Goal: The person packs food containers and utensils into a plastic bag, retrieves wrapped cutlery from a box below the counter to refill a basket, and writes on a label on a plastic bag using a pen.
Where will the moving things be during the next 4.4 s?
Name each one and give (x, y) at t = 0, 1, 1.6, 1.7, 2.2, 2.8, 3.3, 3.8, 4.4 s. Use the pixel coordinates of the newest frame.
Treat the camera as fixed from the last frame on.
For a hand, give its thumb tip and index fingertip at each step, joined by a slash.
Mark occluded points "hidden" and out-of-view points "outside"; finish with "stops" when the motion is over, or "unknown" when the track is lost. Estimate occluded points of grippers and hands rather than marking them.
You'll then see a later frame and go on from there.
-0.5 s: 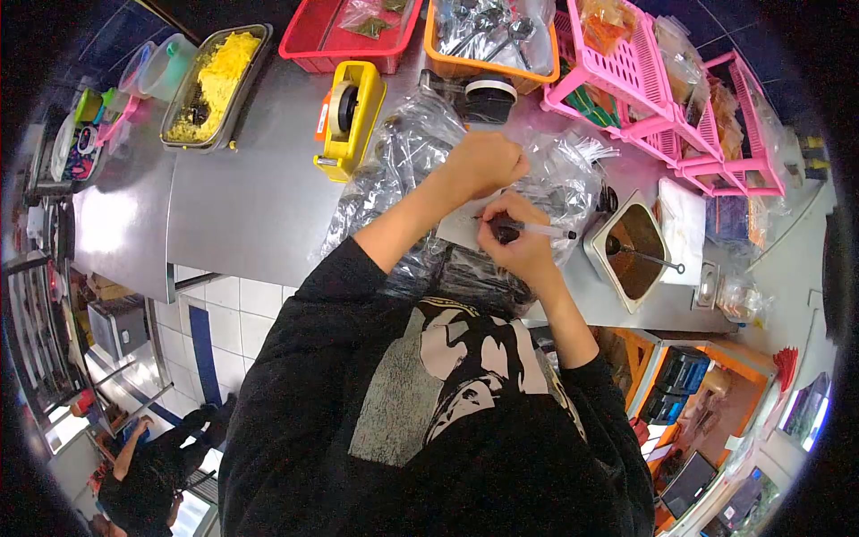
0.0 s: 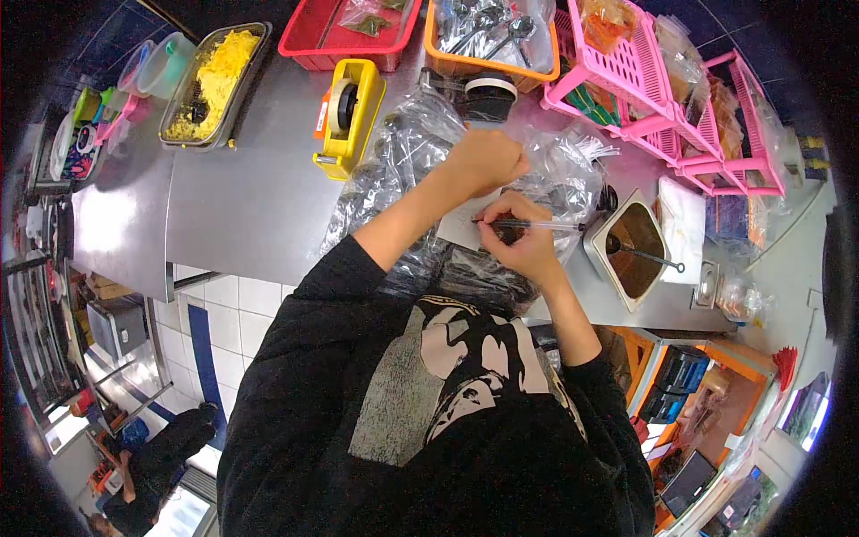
pen with clear barrel: (530, 224) (531, 223) (694, 312) (706, 351) (690, 434) hidden hidden hidden hidden
large clear plastic bag of black cutlery with white label: (456, 242) (456, 242) (498, 224) (496, 228) (506, 257) (447, 368) (316, 382) (254, 275) (304, 222)
left hand: (527, 158)/(509, 158) (525, 158)/(507, 157) (530, 156)/(514, 147) (532, 160)/(517, 146) (521, 192)/(509, 175) (463, 426)/(476, 411) (353, 386)/(343, 372) (278, 364)/(266, 352) (297, 369)/(293, 361)
right hand: (485, 222)/(492, 218) (489, 220)/(497, 216) (674, 313)/(686, 299) (677, 348)/(688, 338) (681, 440)/(682, 441) (705, 378)/(722, 354) (370, 380)/(356, 369) (289, 240)/(296, 230) (325, 205)/(331, 197)

